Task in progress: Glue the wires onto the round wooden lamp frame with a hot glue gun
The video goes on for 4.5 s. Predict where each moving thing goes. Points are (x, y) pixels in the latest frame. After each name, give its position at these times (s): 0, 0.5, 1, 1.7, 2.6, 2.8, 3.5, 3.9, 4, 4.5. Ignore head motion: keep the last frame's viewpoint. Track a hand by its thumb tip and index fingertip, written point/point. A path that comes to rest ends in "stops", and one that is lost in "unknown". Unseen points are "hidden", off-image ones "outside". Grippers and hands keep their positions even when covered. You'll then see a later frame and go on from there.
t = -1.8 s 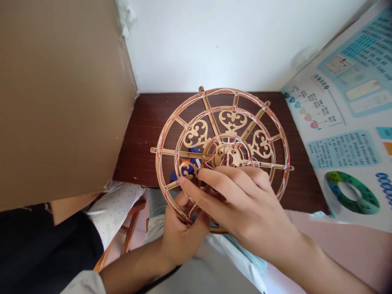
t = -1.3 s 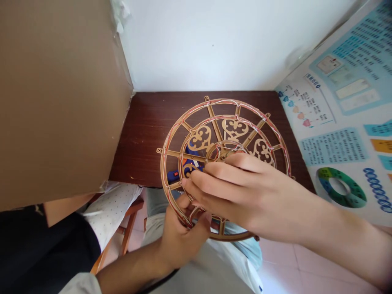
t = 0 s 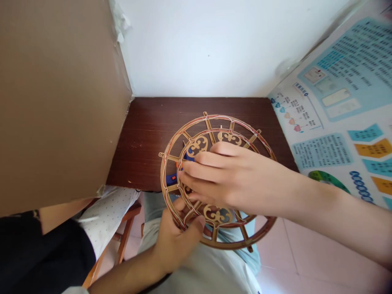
round wooden lamp frame with wires: (219, 176) (168, 131) (172, 140) (178, 144) (178, 145) (178, 145) (177, 147) (175, 148) (174, 148) (181, 151)
left hand: (210, 212)/(210, 204) (163, 168)/(159, 157) (170, 183)/(160, 170) (176, 187)/(167, 175) (172, 190)/(164, 175) (172, 191)/(164, 176) (173, 190)/(164, 176) (170, 189)/(164, 174) (172, 188)/(164, 175) (178, 191)/(168, 173)
right hand: (191, 187)/(184, 178) (302, 225)/(276, 237) (204, 189)/(193, 182) (212, 200)/(198, 196) (205, 198)/(200, 199) (203, 199)/(198, 199) (203, 204)/(192, 200) (191, 206)/(187, 197) (191, 206)/(186, 196) (188, 212)/(183, 203)

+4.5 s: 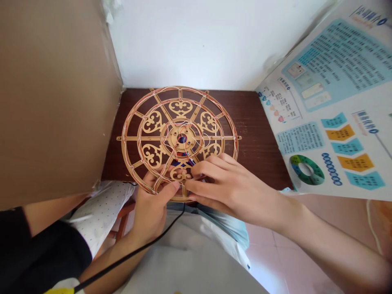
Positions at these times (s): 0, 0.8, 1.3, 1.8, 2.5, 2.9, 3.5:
round wooden lamp frame with wires: (181, 140) (185, 145) (186, 146) (145, 119) (169, 106) (167, 107) (144, 93)
blue hot glue gun: (185, 159) (185, 159) (185, 159) (185, 159) (185, 159) (188, 155) (202, 160)
left hand: (181, 178)/(168, 162) (177, 185)/(171, 174) (180, 186)/(172, 174) (153, 159)/(142, 153) (165, 140)/(160, 132) (168, 143)/(163, 135) (158, 131)/(148, 124)
right hand: (192, 196)/(186, 190) (193, 207)/(184, 200) (193, 208)/(182, 198) (240, 234)/(211, 228) (190, 168)/(185, 164) (180, 151)/(179, 148) (188, 165)/(185, 155)

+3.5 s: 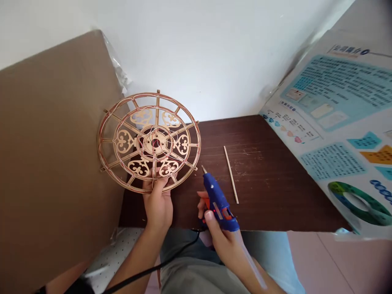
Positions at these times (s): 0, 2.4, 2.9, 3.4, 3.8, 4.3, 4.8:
round wooden lamp frame with wires: (154, 142) (160, 148) (161, 151) (160, 147) stops
blue hot glue gun: (219, 204) (188, 197) (180, 197) (193, 204) (208, 210) (200, 206) (199, 206)
right hand: (204, 210)/(199, 197) (176, 215)/(176, 191) (169, 216)/(171, 188) (178, 225)/(177, 192) (197, 217)/(194, 215) (191, 212)/(189, 214) (190, 211)/(191, 216)

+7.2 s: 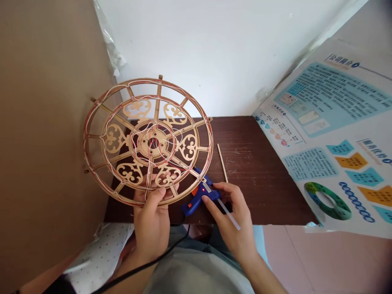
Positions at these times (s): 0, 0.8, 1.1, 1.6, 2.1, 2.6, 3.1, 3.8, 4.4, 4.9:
round wooden lamp frame with wires: (153, 143) (165, 150) (171, 153) (175, 156) (176, 157) (180, 158) (182, 158) (181, 160) (182, 161) (183, 165)
blue hot glue gun: (201, 189) (200, 204) stops
left hand: (163, 183)/(150, 169) (174, 194)/(160, 178) (180, 202)/(164, 185) (182, 205)/(164, 184) (183, 204)/(166, 186) (190, 208)/(168, 180) (194, 211)/(171, 179) (192, 210)/(171, 179) (192, 211)/(174, 183) (192, 217)/(175, 189)
right hand: (207, 194)/(213, 185) (229, 219)/(227, 201) (211, 203)/(198, 196) (214, 215)/(201, 207) (213, 217)/(202, 208) (206, 223)/(193, 213) (210, 223)/(198, 218) (212, 223)/(200, 219) (212, 228)/(196, 219) (211, 228)/(199, 221)

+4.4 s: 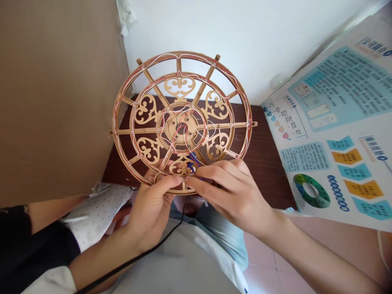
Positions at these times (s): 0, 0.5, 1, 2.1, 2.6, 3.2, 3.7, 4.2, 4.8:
round wooden lamp frame with wires: (182, 127) (183, 132) (186, 136) (187, 139) (189, 140) (183, 138) (186, 144) (181, 142) (180, 141)
left hand: (184, 173)/(172, 149) (184, 178)/(172, 155) (184, 180)/(174, 159) (185, 183)/(175, 162) (187, 185)/(175, 162) (184, 185)/(171, 161) (183, 188)/(173, 163) (180, 185)/(172, 165) (180, 186)/(172, 163)
right hand: (200, 187)/(187, 181) (199, 188)/(189, 184) (199, 194)/(198, 193) (202, 201)/(196, 195) (198, 204)/(199, 200) (192, 199)/(182, 192) (193, 202)/(180, 197) (202, 203)/(192, 195) (198, 215)/(187, 202)

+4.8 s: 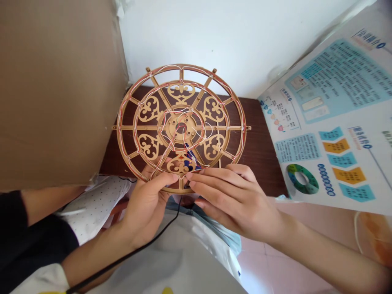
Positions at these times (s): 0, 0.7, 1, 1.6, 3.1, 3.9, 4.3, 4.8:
round wooden lamp frame with wires: (181, 128) (180, 128) (179, 127) (180, 128) (179, 126) (197, 138) (203, 141) (203, 142)
left hand: (181, 173)/(172, 151) (183, 174)/(169, 150) (182, 173)/(167, 148) (182, 174)/(166, 147) (183, 174)/(165, 152) (189, 185)/(177, 158) (194, 187)/(181, 161) (197, 189)/(184, 162)
right hand: (199, 199)/(188, 188) (199, 202)/(191, 187) (200, 202)/(195, 186) (195, 204)/(190, 184) (186, 242)/(179, 198) (202, 224)/(186, 234) (204, 225)/(186, 230) (207, 226)/(184, 228)

